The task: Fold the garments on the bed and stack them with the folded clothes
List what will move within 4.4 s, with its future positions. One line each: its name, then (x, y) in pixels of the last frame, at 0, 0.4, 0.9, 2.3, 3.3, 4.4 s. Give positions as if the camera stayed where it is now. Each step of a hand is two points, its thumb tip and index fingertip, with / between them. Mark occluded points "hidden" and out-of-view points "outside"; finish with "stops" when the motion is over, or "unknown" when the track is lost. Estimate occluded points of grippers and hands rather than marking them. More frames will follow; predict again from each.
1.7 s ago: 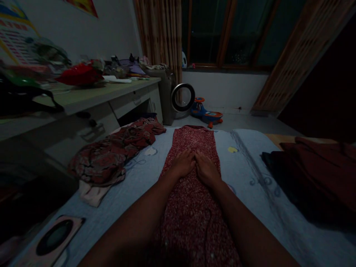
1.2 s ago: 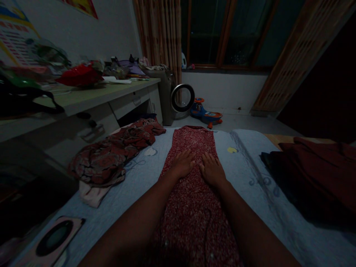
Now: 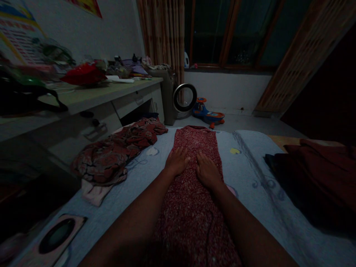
left hand: (190, 158)/(187, 149) (181, 151)/(176, 145) (194, 161)/(193, 152) (188, 154)/(186, 149) (196, 158)/(197, 150) (204, 163)/(199, 152)
right hand: (198, 166)/(197, 155) (198, 166)/(197, 155) (198, 165)/(197, 155) (198, 166)/(197, 155) (199, 163)/(199, 154) (200, 150)/(199, 145)

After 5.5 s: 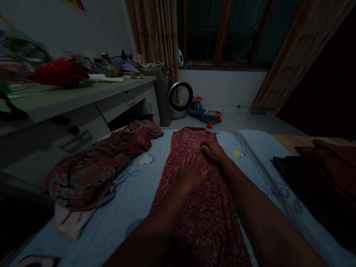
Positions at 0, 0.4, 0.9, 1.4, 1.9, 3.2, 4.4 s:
left hand: (207, 171)/(199, 158) (206, 171)/(199, 158) (207, 171)/(199, 158) (207, 171)/(199, 157) (207, 170)/(199, 158) (207, 171)/(199, 158) (193, 150)/(189, 143)
right hand: (204, 146)/(201, 143) (199, 148)/(201, 141) (206, 142)/(209, 138) (205, 146)/(199, 149) (216, 136)/(211, 138) (205, 145)/(203, 140) (195, 177)/(193, 165)

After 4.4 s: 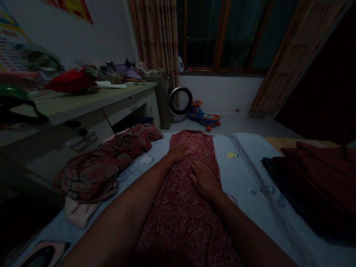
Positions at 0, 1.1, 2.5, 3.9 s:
left hand: (190, 151)/(187, 145) (188, 179)/(187, 165) (200, 214)/(192, 185) (177, 178)/(170, 167)
right hand: (190, 176)/(189, 164) (197, 172)/(194, 160) (203, 189)/(207, 175) unknown

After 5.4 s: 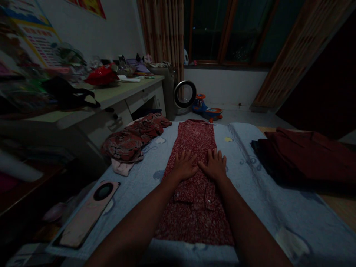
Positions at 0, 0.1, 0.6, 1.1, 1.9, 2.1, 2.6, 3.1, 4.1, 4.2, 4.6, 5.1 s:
right hand: (200, 161)/(209, 150) (202, 159)/(204, 148) (200, 162)/(201, 152) (200, 162)/(204, 152) (198, 163)/(197, 154) (198, 163)/(198, 154) unknown

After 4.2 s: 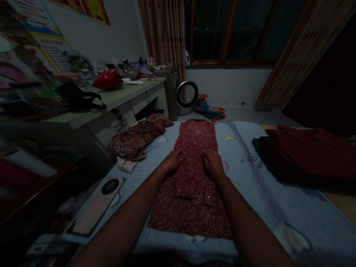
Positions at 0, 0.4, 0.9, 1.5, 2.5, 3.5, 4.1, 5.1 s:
right hand: (206, 156)/(202, 153) (206, 157)/(202, 153) (206, 158)/(202, 154) (205, 158)/(202, 156) (200, 171)/(202, 159) (205, 180)/(203, 169) (201, 178)/(200, 176) (202, 172)/(203, 166)

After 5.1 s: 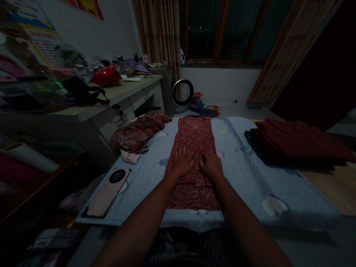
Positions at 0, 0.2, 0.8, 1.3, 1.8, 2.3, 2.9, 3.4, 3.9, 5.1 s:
left hand: (193, 162)/(192, 152) (193, 162)/(192, 152) (196, 162)/(192, 152) (196, 163)/(192, 152) (195, 161)/(191, 151) (189, 150)/(189, 147) (194, 155)/(190, 146) (193, 161)/(193, 152) (197, 174)/(198, 164) (200, 179)/(197, 164)
right hand: (202, 160)/(202, 155) (201, 159)/(201, 152) (198, 162)/(200, 154) (201, 157)/(200, 150) (199, 160)/(198, 152) (199, 160)/(198, 152) (199, 160)/(198, 152) (199, 160)/(199, 151) (199, 159)/(199, 151) (214, 168)/(211, 165)

